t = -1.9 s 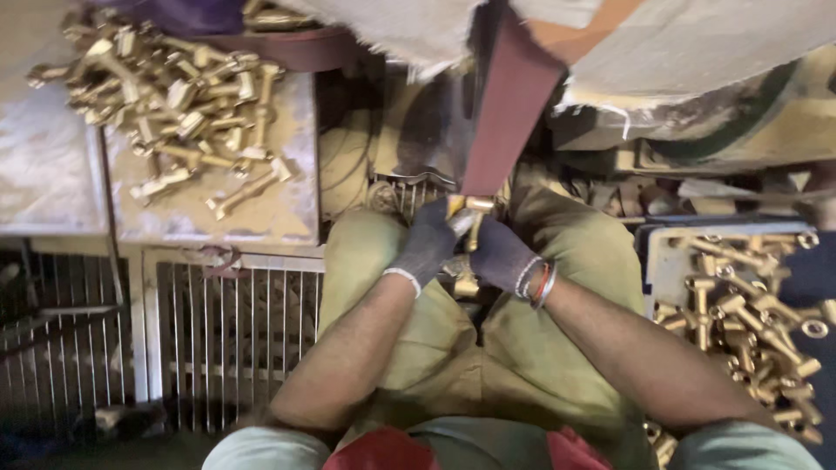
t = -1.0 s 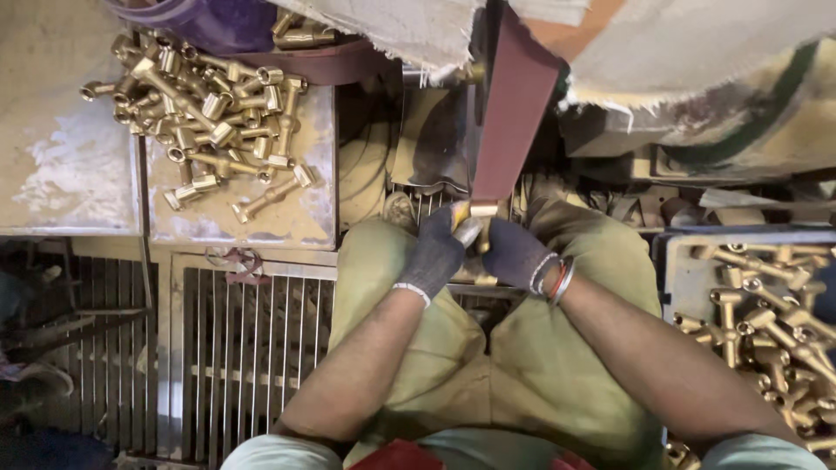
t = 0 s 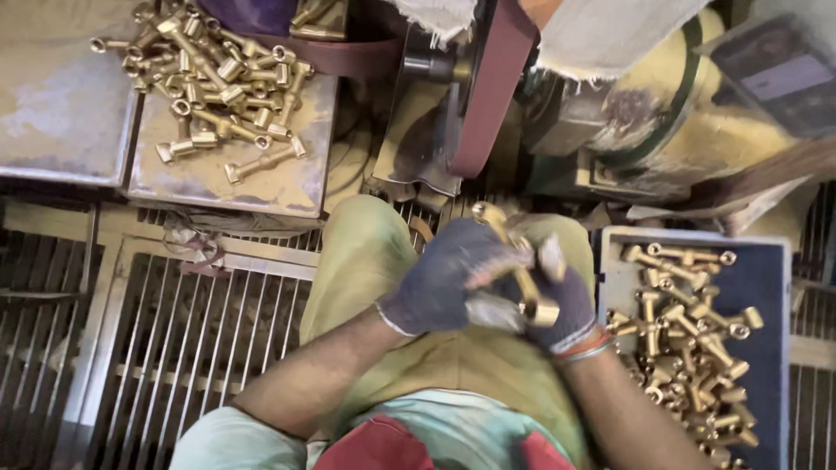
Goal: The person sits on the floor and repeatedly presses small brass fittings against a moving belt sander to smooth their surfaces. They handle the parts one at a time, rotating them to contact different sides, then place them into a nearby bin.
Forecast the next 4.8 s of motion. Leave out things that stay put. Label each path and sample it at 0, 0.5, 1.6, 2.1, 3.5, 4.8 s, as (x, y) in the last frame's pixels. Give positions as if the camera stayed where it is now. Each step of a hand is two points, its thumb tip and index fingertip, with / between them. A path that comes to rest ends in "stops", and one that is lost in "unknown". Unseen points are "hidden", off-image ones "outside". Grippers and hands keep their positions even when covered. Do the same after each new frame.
brass fitting with T-shaped ends: (517, 265) (470, 230) (452, 226) (454, 218) (463, 215) (456, 217)
left hand: (511, 322)/(520, 262) (459, 216)/(476, 201) (449, 199)/(451, 186) (446, 199)/(451, 204) (461, 190)/(465, 186) (455, 188)/(456, 195)
right hand: (543, 239)/(498, 265) (453, 253)/(460, 236) (450, 241)/(444, 216) (442, 215)/(440, 214) (445, 227)/(442, 209) (444, 240)/(447, 218)

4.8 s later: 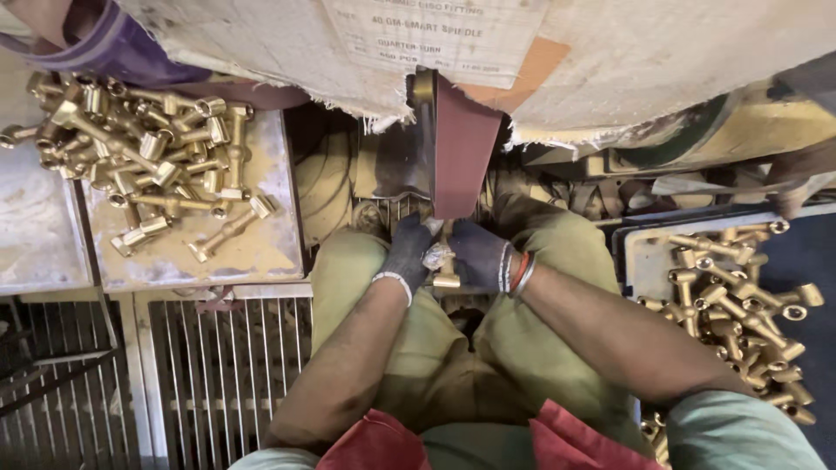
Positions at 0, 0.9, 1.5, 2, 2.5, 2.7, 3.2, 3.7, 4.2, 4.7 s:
brass fitting with T-shaped ends: (447, 251) (434, 261) (439, 267) (437, 269) (470, 346) (495, 392) (487, 230) (483, 216) (517, 295) (490, 230)
left hand: (441, 214)/(444, 219) (426, 227)/(429, 215) (434, 237)/(433, 228) (439, 230)/(443, 222) (449, 364)/(461, 322) (438, 401)/(460, 338) (446, 258)/(455, 242) (446, 222)/(449, 220) (455, 324)/(433, 281) (451, 256)/(451, 243)
right hand: (436, 284)/(435, 259) (421, 289)/(411, 268) (435, 276)/(420, 262) (417, 283)/(410, 256) (472, 369)/(454, 351) (495, 385)/(481, 355) (478, 212)/(469, 221) (473, 187)/(462, 194) (530, 291)/(495, 283) (493, 202)/(473, 227)

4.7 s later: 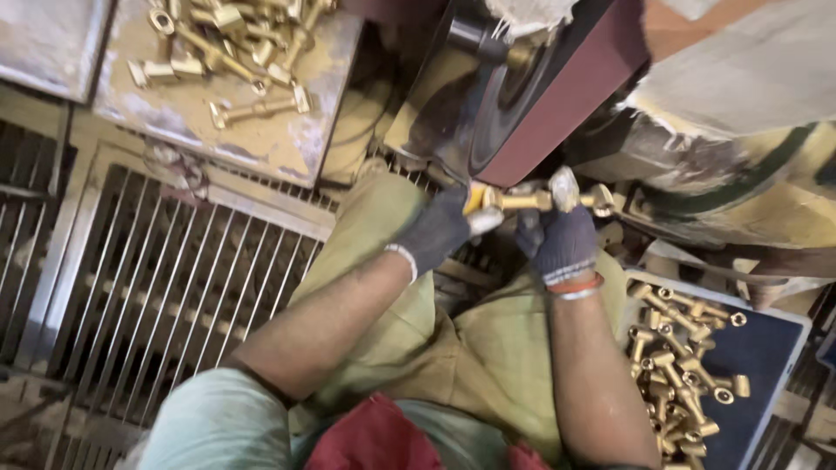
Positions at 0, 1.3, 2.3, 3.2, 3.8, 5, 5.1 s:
brass fitting with T-shaped ends: (546, 201) (505, 317) (541, 192) (576, 244) (536, 194) hidden hidden
left hand: (496, 215)/(498, 205) (506, 302)/(527, 283) (498, 192)/(499, 193) (509, 264)/(503, 214) (491, 201)/(491, 204) (375, 184)/(389, 176) (344, 162)/(362, 156)
right hand: (564, 173)/(532, 193) (497, 368)/(471, 335) (558, 161)/(532, 182) (614, 247)/(562, 245) (539, 166)/(522, 180) (633, 294)/(650, 267) (661, 291)/(675, 270)

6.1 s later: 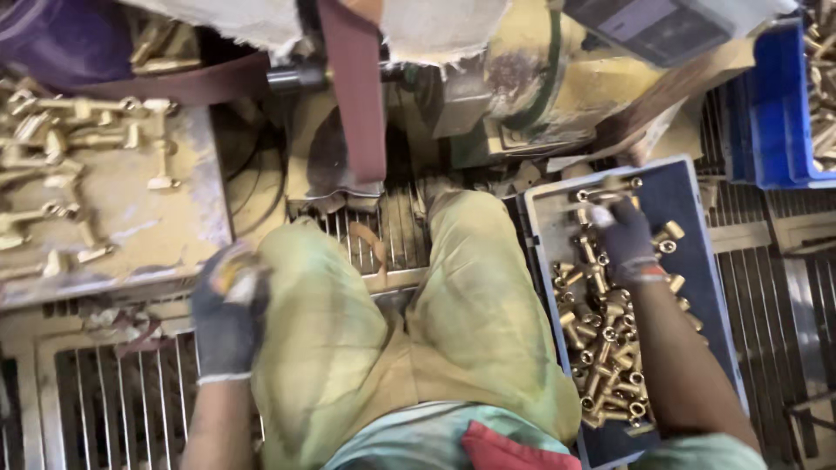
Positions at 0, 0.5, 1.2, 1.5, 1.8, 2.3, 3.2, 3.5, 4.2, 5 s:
brass fitting with T-shaped ends: (601, 222) (383, 325) (366, 254) (372, 267) (366, 256) (359, 248) (359, 256) (365, 245) (368, 278) (366, 261)
left hand: (255, 271)/(248, 246) (364, 305)/(362, 263) (364, 221)/(369, 218) (363, 245)/(372, 231) (361, 227)/(363, 214) (356, 214)/(365, 214) (350, 227)/(358, 223) (356, 211)/(363, 217) (364, 282)/(356, 247) (355, 221)/(361, 221)
right hand: (597, 208)/(596, 206) (366, 355)/(364, 318) (353, 265)/(343, 238) (360, 283)/(357, 251) (362, 272)/(350, 245) (333, 246)/(329, 239) (345, 267)/(337, 251) (350, 253)/(344, 246) (373, 312)/(355, 286) (347, 268)/(341, 258)

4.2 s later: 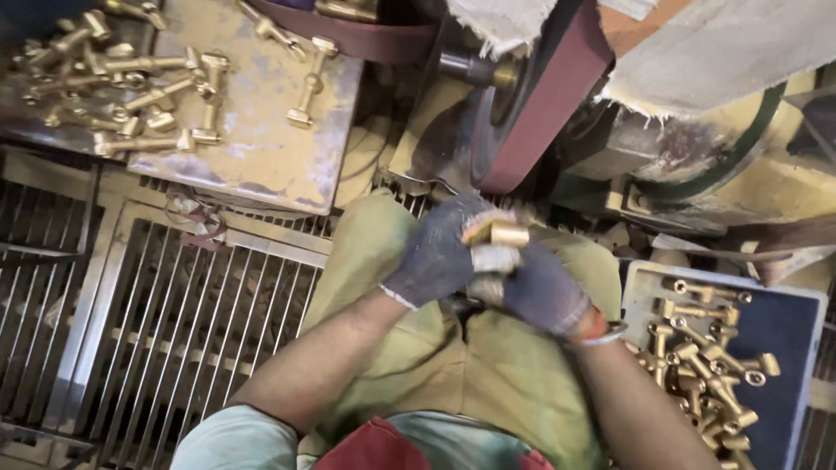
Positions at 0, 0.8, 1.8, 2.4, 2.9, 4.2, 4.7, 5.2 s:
brass fitting with T-shaped ends: (500, 258) (467, 240) (473, 218) (502, 305) (557, 237) (570, 269) (520, 186) (512, 192)
left hand: (505, 262)/(505, 225) (466, 198)/(469, 200) (471, 190)/(479, 194) (485, 307)/(505, 259) (493, 253)/(497, 221) (492, 292)/(492, 245) (481, 207)/(479, 207) (472, 196)/(476, 197)
right hand: (485, 292)/(478, 261) (452, 240)/(447, 229) (461, 211)/(453, 199) (485, 337)/(483, 306) (556, 228)/(529, 223) (538, 263)/(533, 252) (529, 163)/(507, 187) (523, 165)/(499, 179)

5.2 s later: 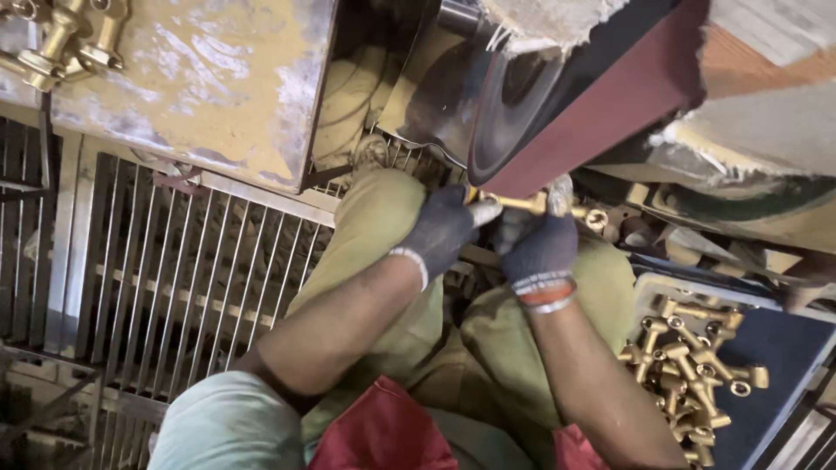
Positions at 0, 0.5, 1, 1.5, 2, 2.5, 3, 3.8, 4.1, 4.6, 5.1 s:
brass fitting with T-shaped ends: (539, 206) (568, 327) (505, 261) (477, 233) (501, 257) (480, 236) (482, 230) (491, 219) (498, 226) (521, 357) (491, 224)
left hand: (493, 206)/(496, 204) (501, 322)/(503, 274) (502, 262)/(520, 236) (488, 201)/(494, 195) (498, 249)/(508, 224) (479, 201)/(485, 200) (479, 203)/(483, 202) (490, 188)/(496, 193) (501, 191)/(504, 188) (540, 385)/(558, 339) (502, 196)/(501, 189)
right hand: (558, 176)/(527, 189) (556, 326)/(536, 301) (480, 273)/(480, 251) (462, 248)/(461, 221) (489, 265)/(484, 246) (461, 248)/(456, 234) (476, 242)/(469, 226) (479, 224)/(469, 207) (480, 238)/(473, 220) (495, 363)/(486, 313) (473, 239)/(471, 217)

